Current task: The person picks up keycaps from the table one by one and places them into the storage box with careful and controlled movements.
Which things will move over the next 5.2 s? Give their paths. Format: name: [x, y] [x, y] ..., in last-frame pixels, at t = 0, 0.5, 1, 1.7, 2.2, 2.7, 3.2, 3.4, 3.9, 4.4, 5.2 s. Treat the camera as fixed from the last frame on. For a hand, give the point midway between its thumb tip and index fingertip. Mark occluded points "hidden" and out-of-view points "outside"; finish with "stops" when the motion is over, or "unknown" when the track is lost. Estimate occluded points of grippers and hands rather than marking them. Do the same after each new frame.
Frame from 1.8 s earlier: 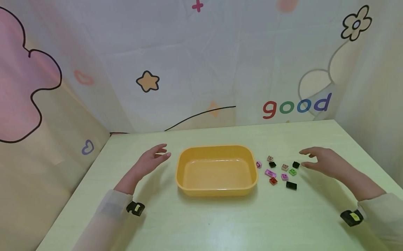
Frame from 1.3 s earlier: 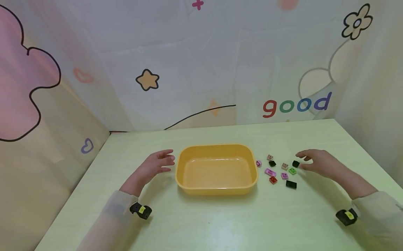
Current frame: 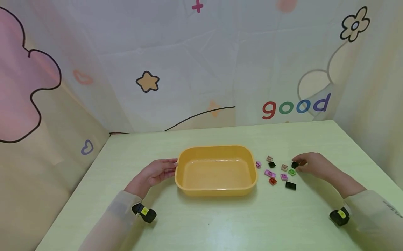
small black keycap: [295, 165] [295, 165] [296, 164] [299, 158] [300, 150] [298, 136] [291, 125] [286, 123] [268, 118] [248, 117] [219, 130]
right hand: [292, 162] [292, 162] [292, 161] [296, 156] [296, 148] [294, 136] [289, 126] [283, 123] [265, 119] [246, 118] [219, 131]

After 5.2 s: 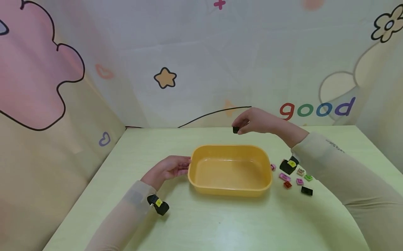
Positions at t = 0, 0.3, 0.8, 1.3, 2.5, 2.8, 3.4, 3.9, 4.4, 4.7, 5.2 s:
small black keycap: [236, 130] [227, 134] [217, 141] [213, 153] [205, 168] [205, 171] [204, 173] stops
right hand: [235, 130] [227, 134] [218, 140] [214, 151] [206, 166] [206, 167] [205, 169] [204, 170] [206, 166] [209, 160] [219, 146]

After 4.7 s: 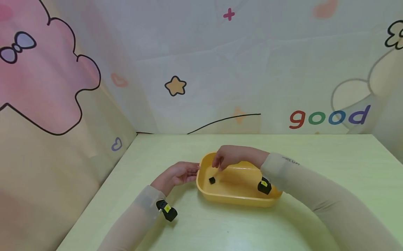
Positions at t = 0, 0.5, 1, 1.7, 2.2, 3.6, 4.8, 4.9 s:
right hand: [217, 166] [228, 152] [251, 142] [291, 151] [312, 164] [319, 183] stops

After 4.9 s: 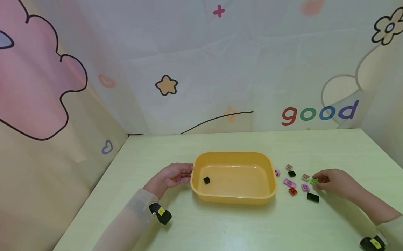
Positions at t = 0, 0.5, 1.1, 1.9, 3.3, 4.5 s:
green keycap: [314, 182] [315, 182] [319, 177] [317, 158] [278, 138] [239, 133]
right hand: [309, 178] [310, 179] [313, 173] [311, 157] [273, 140] [238, 135]

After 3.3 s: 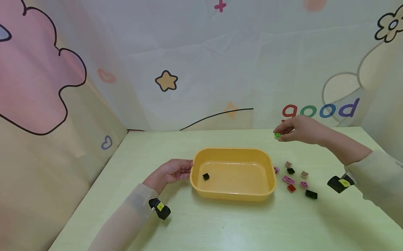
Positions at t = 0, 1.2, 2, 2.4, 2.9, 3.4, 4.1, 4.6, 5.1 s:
green keycap: [278, 135] [240, 130] [222, 138] [219, 145] [215, 155] [213, 161] [211, 168] stops
right hand: [273, 137] [238, 132] [222, 139] [219, 146] [215, 154] [213, 159] [211, 167] [211, 168] [213, 164]

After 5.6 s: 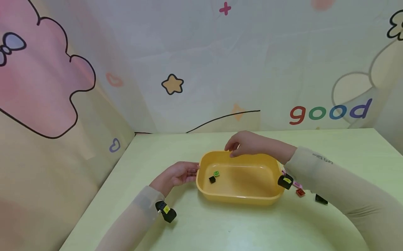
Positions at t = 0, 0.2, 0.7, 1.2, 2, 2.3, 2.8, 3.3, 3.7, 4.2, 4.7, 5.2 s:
wide black keycap: [321, 199] [321, 199] [321, 199] [321, 199] [321, 199] [321, 199] [322, 199] [322, 199] [323, 199] [323, 198] [321, 187] [320, 171]
right hand: [229, 152] [238, 150] [278, 152] [315, 174] [321, 192] [319, 194] [318, 194] [319, 195] [319, 195] [319, 193] [318, 183] [318, 171]

